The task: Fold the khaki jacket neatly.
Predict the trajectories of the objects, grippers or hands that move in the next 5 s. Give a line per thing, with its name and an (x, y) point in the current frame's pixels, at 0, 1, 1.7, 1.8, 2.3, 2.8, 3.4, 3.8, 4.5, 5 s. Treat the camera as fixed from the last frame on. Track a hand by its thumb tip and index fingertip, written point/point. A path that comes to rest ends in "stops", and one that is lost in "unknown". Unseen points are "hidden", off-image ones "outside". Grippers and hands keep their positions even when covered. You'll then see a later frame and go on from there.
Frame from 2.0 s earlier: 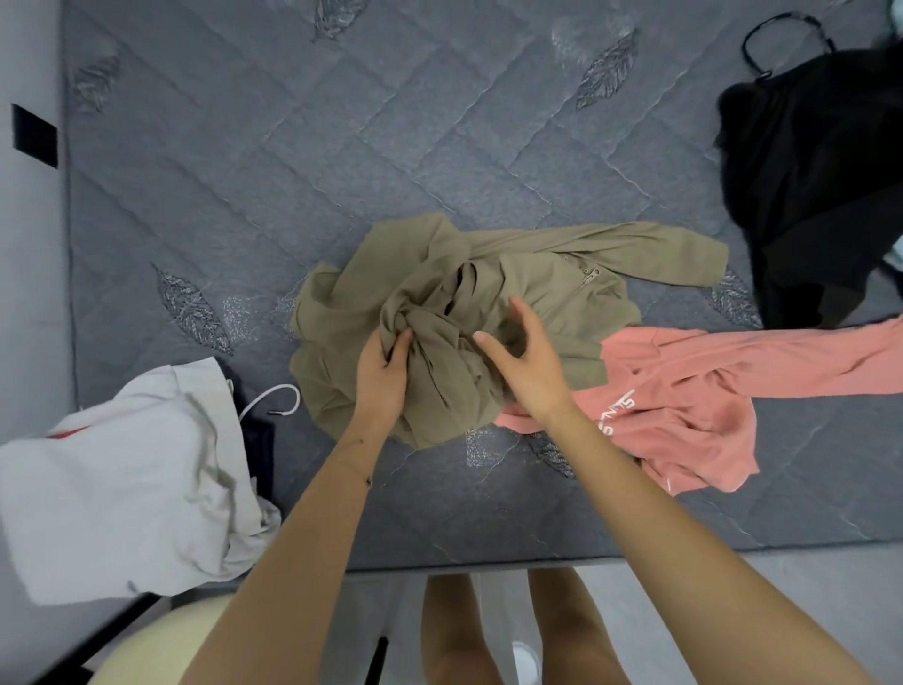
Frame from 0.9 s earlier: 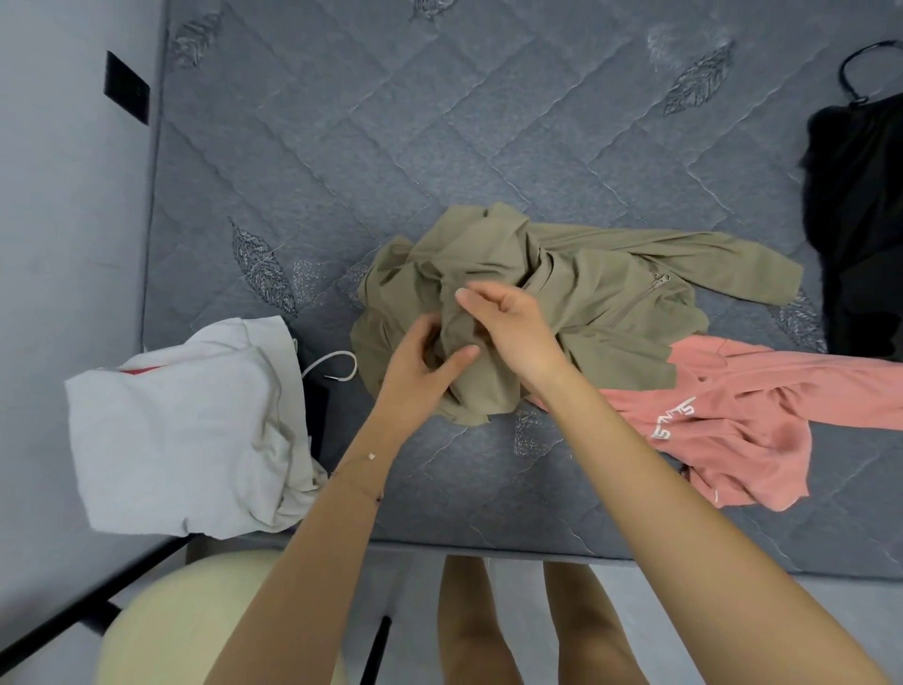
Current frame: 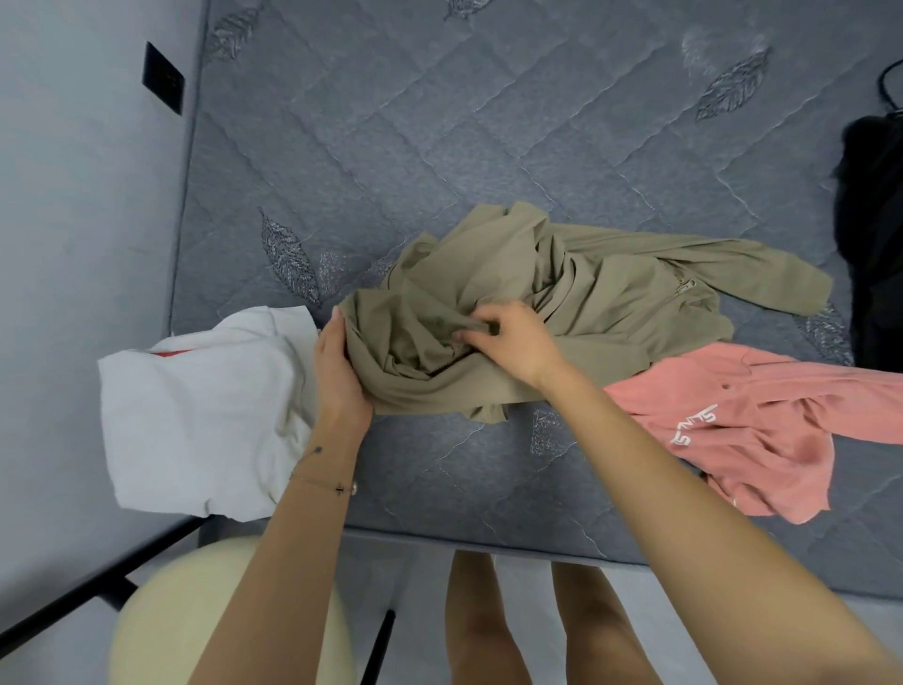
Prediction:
khaki jacket: (525, 304) (516, 150) (608, 380) (603, 370) (584, 353) (556, 344) (552, 350) (553, 353) (609, 359) (870, 265)
left hand: (340, 313)/(370, 305) outside (423, 265)/(429, 321) (442, 294)/(454, 343) (519, 361)/(493, 341) (514, 366)/(510, 350) (609, 433)/(627, 407) (590, 416)/(607, 417) (564, 248)/(568, 266) (712, 72)/(736, 35)

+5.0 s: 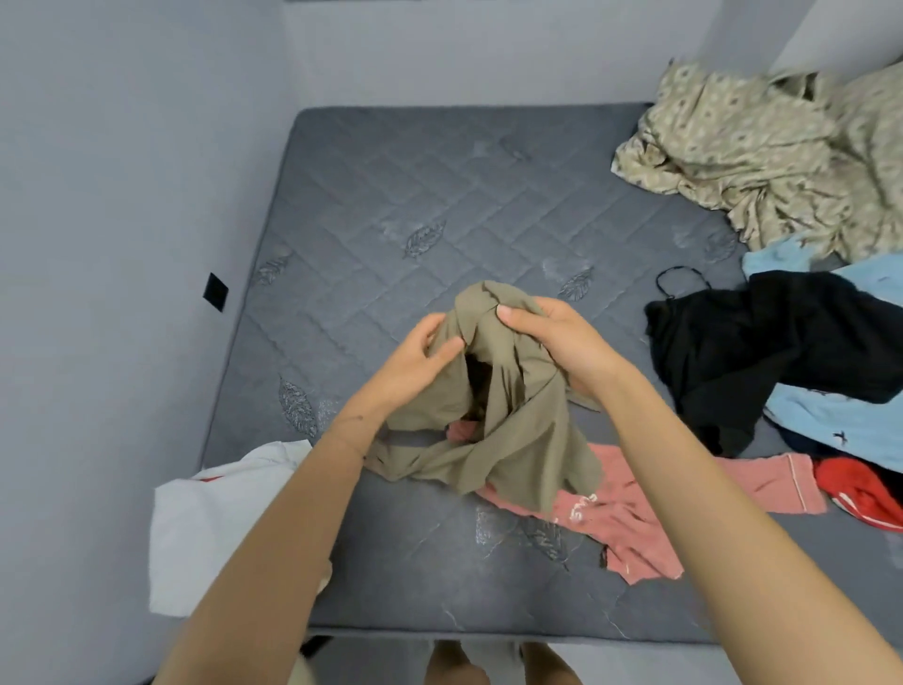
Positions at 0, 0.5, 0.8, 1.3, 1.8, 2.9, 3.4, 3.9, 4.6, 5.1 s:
khaki jacket: (505, 395) (489, 330) (473, 373) (478, 396) (502, 405) (543, 378) (533, 373) (500, 391) outside outside
left hand: (464, 341)/(469, 331) (392, 211)/(406, 252) (461, 227)/(482, 258) (436, 271)/(437, 302) (462, 296)/(462, 319) (489, 314)/(516, 332) (474, 281)/(484, 283) (446, 244)/(456, 256) (444, 326)/(461, 373) (462, 246)/(441, 282)
right hand: (495, 313)/(480, 316) (578, 221)/(581, 235) (505, 320)/(514, 214) (482, 301)/(489, 324) (488, 299)/(480, 312) (599, 240)/(559, 260) (593, 268)/(584, 273) (543, 373)/(548, 386) outside outside/(891, 378)

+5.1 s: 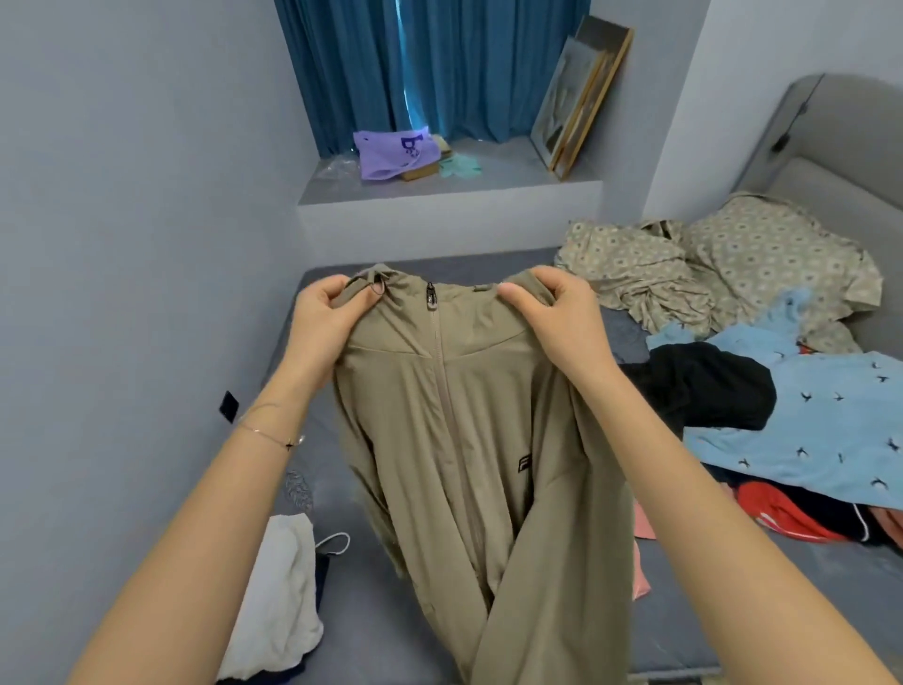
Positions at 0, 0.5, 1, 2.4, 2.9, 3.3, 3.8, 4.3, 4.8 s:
khaki jacket: (483, 473) (477, 481) (487, 498) (500, 506) (502, 491) (511, 485) (522, 476) (529, 470) (542, 462)
left hand: (381, 286)/(375, 301) (439, 369)/(428, 377) (462, 400)/(453, 391) (567, 443)/(572, 432) (587, 420)/(585, 425) (586, 417)/(584, 419) (614, 420)/(615, 422) (618, 419)/(616, 425) (674, 437)/(669, 441)
right hand: (502, 283)/(519, 310) (512, 375)/(521, 386) (508, 402)/(513, 398) (577, 437)/(577, 437) (568, 461)/(576, 463) (620, 442)/(620, 442) (612, 445)/(620, 454) (662, 449)/(664, 452) (669, 448)/(678, 458)

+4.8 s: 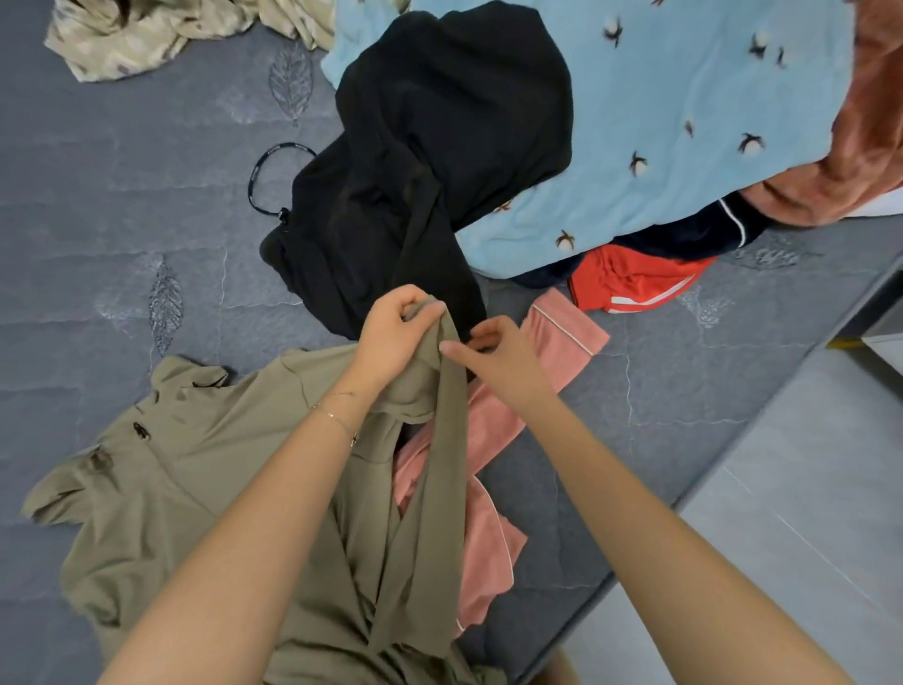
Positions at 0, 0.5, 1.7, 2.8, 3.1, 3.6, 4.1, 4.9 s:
khaki jacket: (261, 523) (271, 521) (253, 508) (255, 608) (255, 608) (204, 635) (145, 680) outside
left hand: (440, 305)/(437, 320) (424, 289)/(429, 301) (481, 271)/(483, 263) (41, 663)/outside outside outside outside outside
right hand: (441, 341)/(467, 333) (516, 307)/(510, 313) (587, 256)/(602, 244) (59, 615)/(41, 534) (59, 667)/(22, 605) outside/(63, 676) outside outside

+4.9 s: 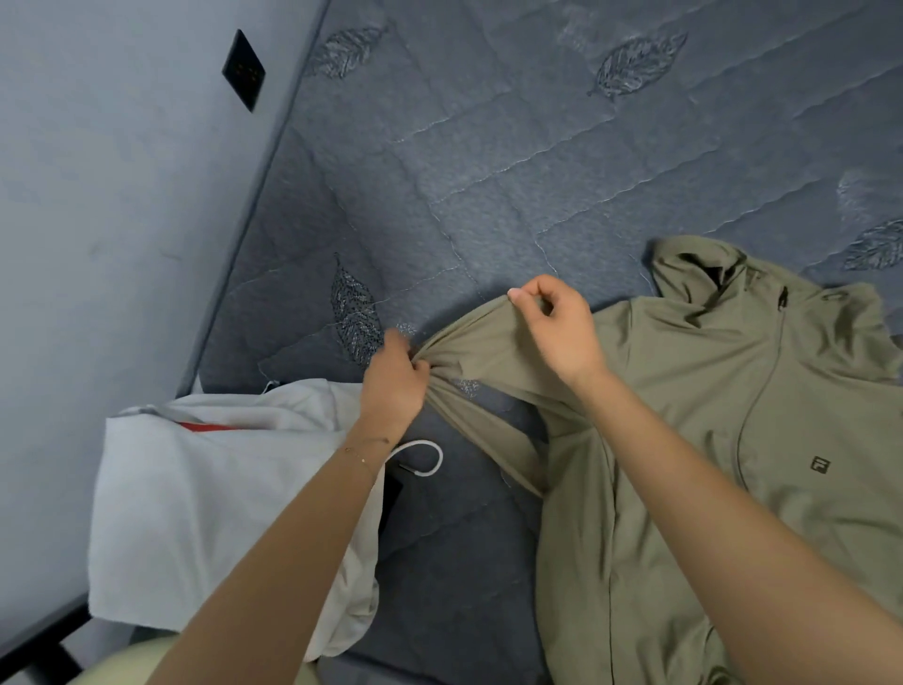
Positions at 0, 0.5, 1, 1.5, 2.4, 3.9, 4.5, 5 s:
khaki jacket: (734, 501) (727, 490) (714, 473) (697, 469) (666, 464) (716, 518) stops
left hand: (415, 359)/(408, 352) (409, 309)/(397, 322) (347, 310)/(341, 331) (327, 288)/(321, 316) (224, 368)/(226, 381) (526, 446)/(495, 371) (707, 680)/(681, 596) outside/(550, 670)
right hand: (512, 290)/(521, 311) (413, 324)/(424, 317) (415, 272)/(424, 297) (350, 280)/(358, 293) (248, 274)/(258, 294) (593, 452)/(629, 374) outside/(803, 624) outside

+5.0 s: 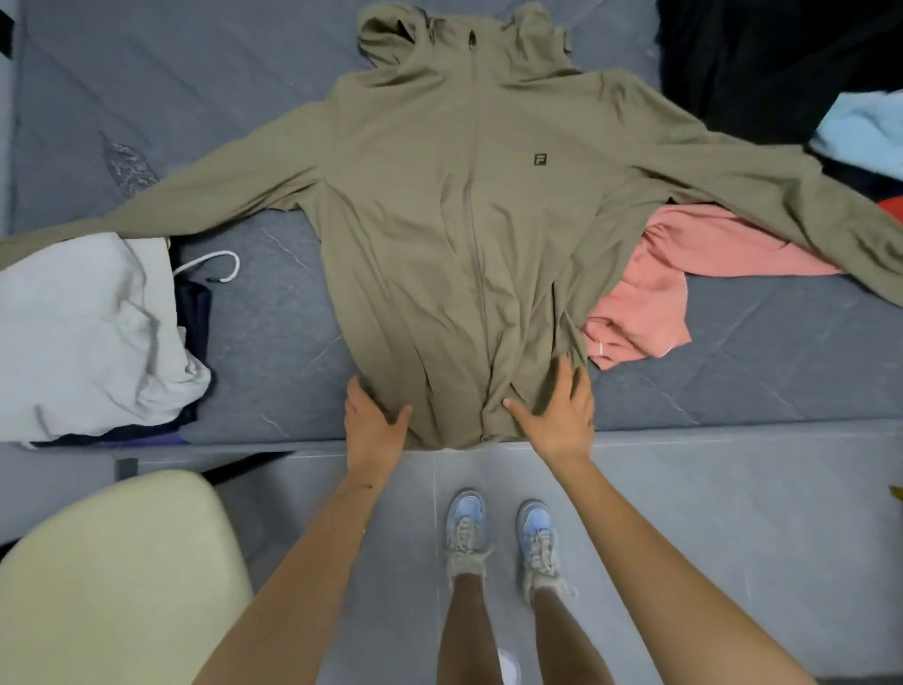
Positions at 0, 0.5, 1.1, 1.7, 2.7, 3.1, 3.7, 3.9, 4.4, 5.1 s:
khaki jacket: (473, 233) (471, 241) (477, 258) (468, 227) (468, 227) (468, 227) (468, 190) (463, 200) (467, 285) (485, 299)
left hand: (409, 408)/(362, 379) (394, 411)/(399, 424) (321, 446)/(322, 451) (468, 351)/(443, 293) (771, 164)/(760, 109) (821, 185)/(818, 136) (831, 185)/(834, 152) (790, 157)/(777, 145) (555, 129)/(528, 108) (374, 102)/(370, 90)
right hand: (506, 400)/(565, 358) (555, 403)/(560, 418) (636, 424)/(645, 424) (549, 349)/(591, 290) (813, 178)/(857, 139) (882, 224)/outside (891, 207)/(888, 214) (836, 148)/(865, 158) (556, 101)/(542, 89) (472, 142)/(502, 111)

